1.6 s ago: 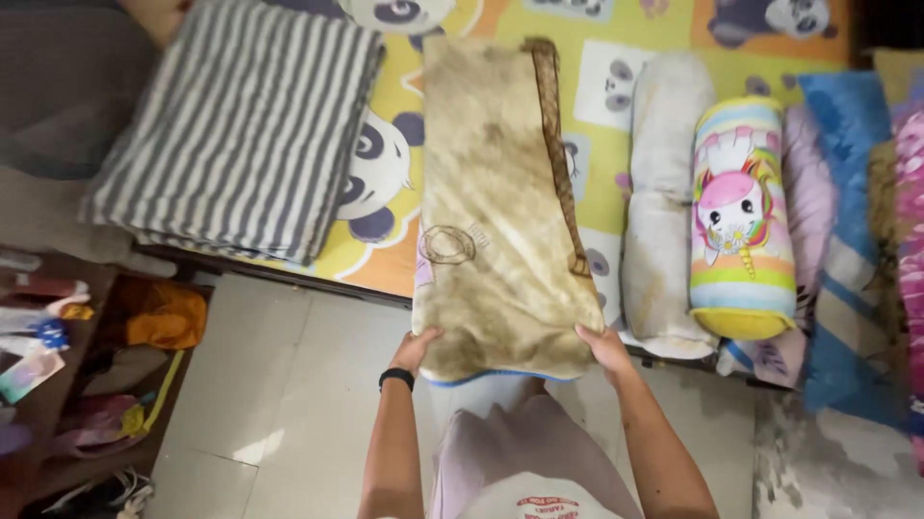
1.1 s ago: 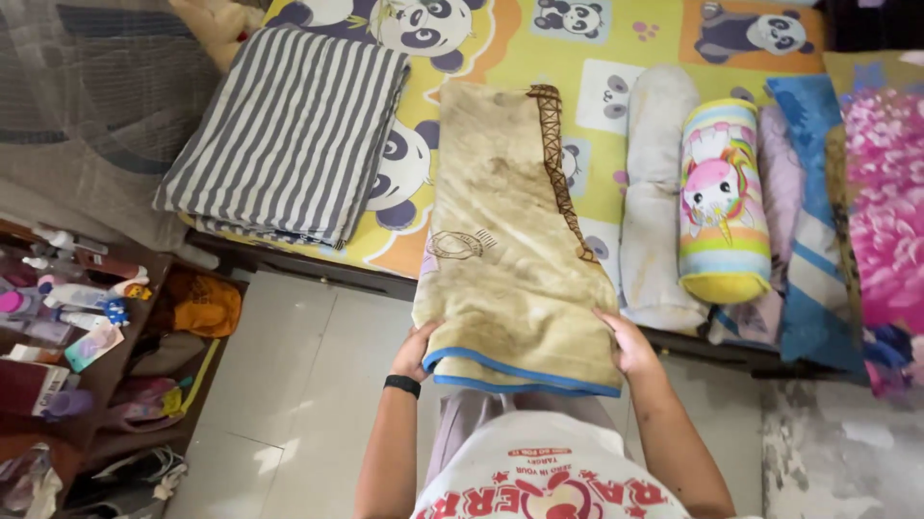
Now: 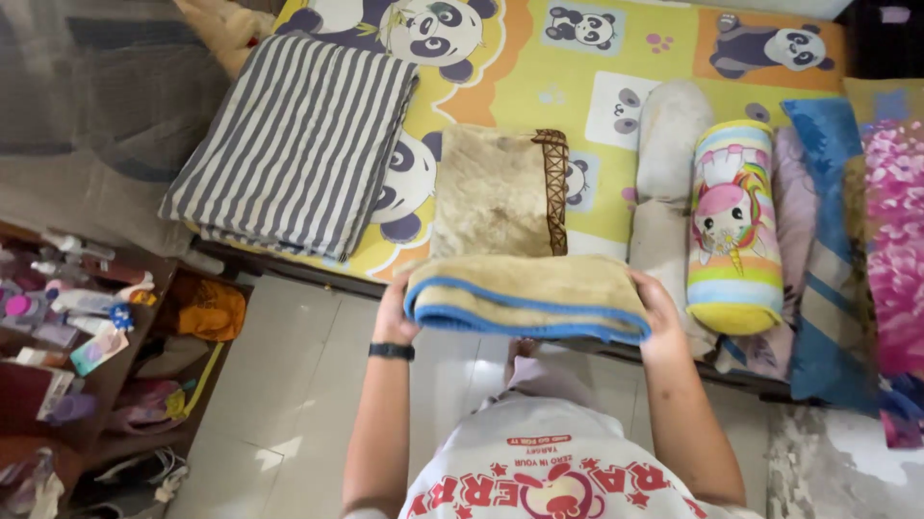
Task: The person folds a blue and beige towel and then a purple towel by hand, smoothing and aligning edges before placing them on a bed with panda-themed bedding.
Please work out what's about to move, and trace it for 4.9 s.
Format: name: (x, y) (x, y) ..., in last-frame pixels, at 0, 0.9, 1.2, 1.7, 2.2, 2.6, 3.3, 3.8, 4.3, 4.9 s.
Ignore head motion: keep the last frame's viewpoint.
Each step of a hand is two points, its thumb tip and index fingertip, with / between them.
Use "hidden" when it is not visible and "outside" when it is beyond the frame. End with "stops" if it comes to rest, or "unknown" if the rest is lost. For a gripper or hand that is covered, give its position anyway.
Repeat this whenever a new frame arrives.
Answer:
blue and beige towel: (514, 252) (502, 225) (504, 218) (509, 233) (507, 206) (492, 170) (355, 243) (319, 245) (289, 197) (275, 179)
left hand: (421, 263)/(431, 262) (454, 256)/(443, 256) (458, 256)/(435, 264) (447, 261)/(438, 274) (428, 195)/(414, 186) (366, 145)/(354, 139) (92, 260)/(80, 265) outside outside (1, 50)/outside
right hand: (615, 268)/(601, 273) (543, 259)/(566, 265) (549, 248)/(568, 261) (579, 291)/(575, 277) (587, 191)/(594, 197) (571, 137)/(590, 137) (410, 192)/(426, 193) (331, 186)/(344, 186) (295, 138)/(307, 142) (283, 90)/(295, 92)

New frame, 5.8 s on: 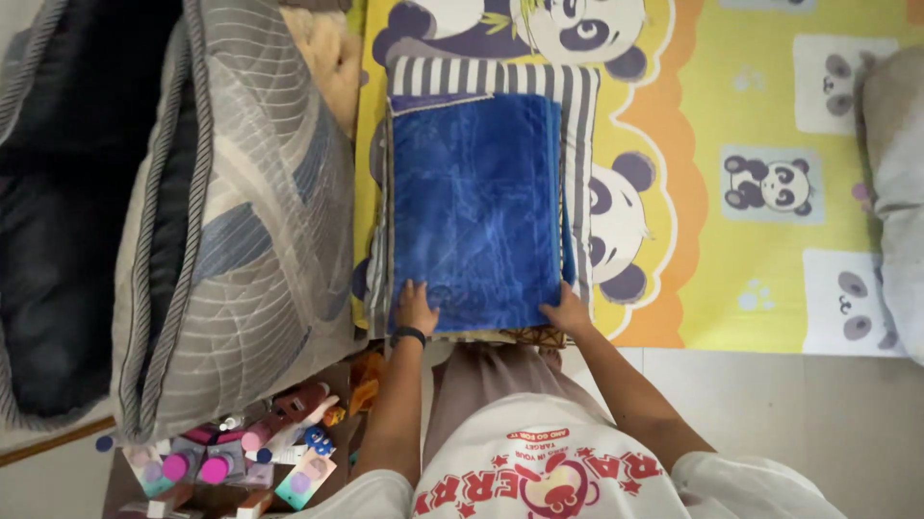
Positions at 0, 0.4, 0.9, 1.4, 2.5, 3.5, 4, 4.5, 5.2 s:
blue and beige towel: (476, 213) (473, 209) (476, 194) (476, 194) (476, 194) hidden hidden hidden hidden
left hand: (438, 307)/(423, 281) (449, 308)/(438, 276) (508, 282)/(510, 242) (642, 304)/(673, 263) outside outside outside outside outside
right hand: (539, 304)/(559, 281) (536, 308)/(544, 266) (536, 281)/(555, 243) (642, 312)/(694, 291) outside outside outside outside outside

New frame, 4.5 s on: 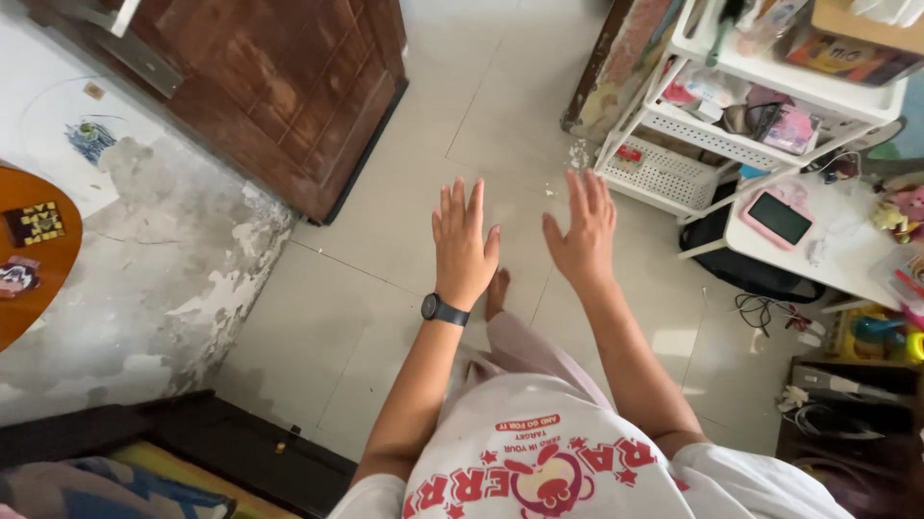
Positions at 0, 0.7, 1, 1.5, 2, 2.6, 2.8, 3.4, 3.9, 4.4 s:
left hand: (496, 229)/(480, 181) (478, 31)/outside outside outside outside outside outside outside outside outside
right hand: (546, 217)/(568, 172) (527, 24)/outside outside outside outside outside outside outside outside outside

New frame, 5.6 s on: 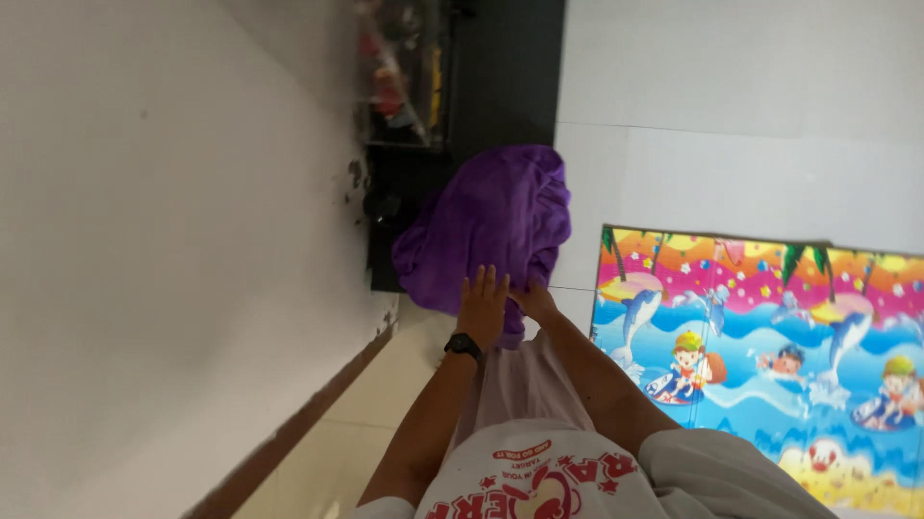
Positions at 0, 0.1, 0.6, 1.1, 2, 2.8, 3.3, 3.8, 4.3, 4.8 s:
purple towel: (488, 234) (489, 230) (481, 245) (465, 358) outside outside outside outside outside outside
left hand: (502, 310)/(506, 275) (501, 314)/(503, 278) (492, 310)/(462, 270) (396, 443)/(380, 424) outside outside outside outside outside outside
right hand: (501, 290)/(520, 279) (504, 289)/(517, 282) (491, 280)/(497, 284) (468, 398)/(449, 387) outside outside outside outside outside outside

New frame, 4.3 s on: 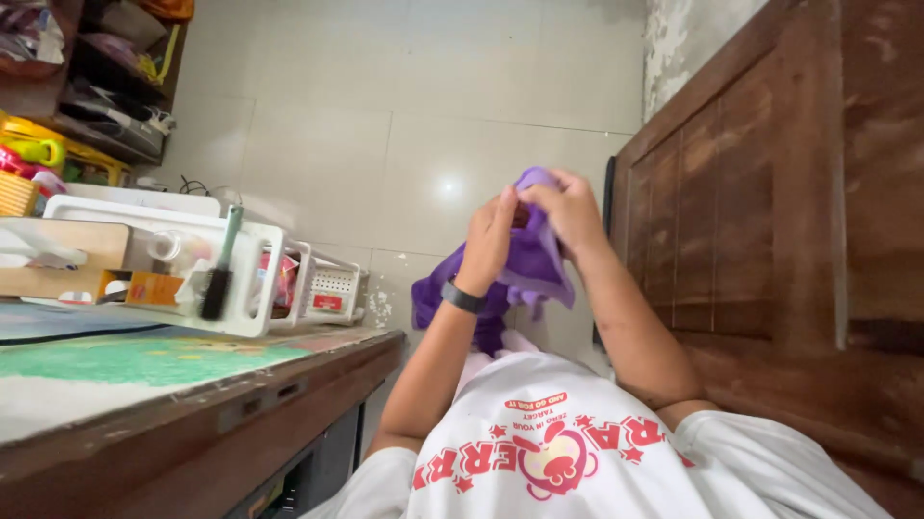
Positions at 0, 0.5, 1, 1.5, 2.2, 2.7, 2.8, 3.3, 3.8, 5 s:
purple towel: (513, 259) (474, 212) (494, 125) (537, 33) outside outside outside outside outside outside
left hand: (514, 189)/(524, 210) (462, 153)/(464, 160) (460, 63)/(466, 65) outside outside outside outside outside outside outside
right hand: (522, 193)/(527, 186) (481, 188)/(486, 164) (522, 85)/(508, 75) (550, 0)/outside outside outside outside outside outside outside

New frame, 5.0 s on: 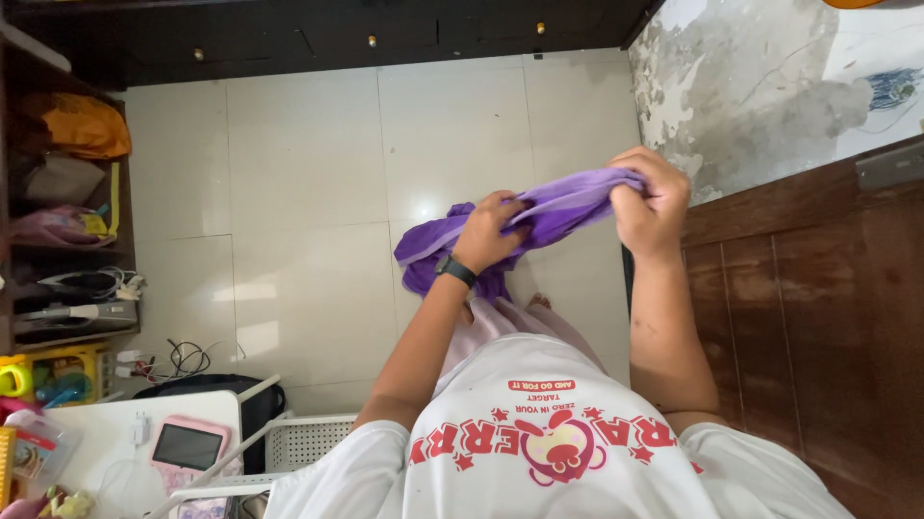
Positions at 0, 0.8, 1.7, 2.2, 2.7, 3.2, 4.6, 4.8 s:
purple towel: (527, 223) (531, 226) (533, 222) (556, 223) (510, 260) (540, 236) (517, 208) (506, 217)
left hand: (527, 229)/(527, 205) (481, 197)/(490, 186) (470, 220)/(472, 214) (411, 211)/(422, 187) (512, 210)/(528, 197) (487, 227)/(490, 221) (348, 180)/(349, 181) (427, 166)/(432, 164)
right hand: (621, 186)/(605, 183) (616, 167)/(620, 148) (624, 168)/(628, 167) (739, 165)/(734, 159) (525, 223)/(534, 182) (586, 179)/(594, 164) (689, 139)/(698, 124) (585, 182)/(600, 153)

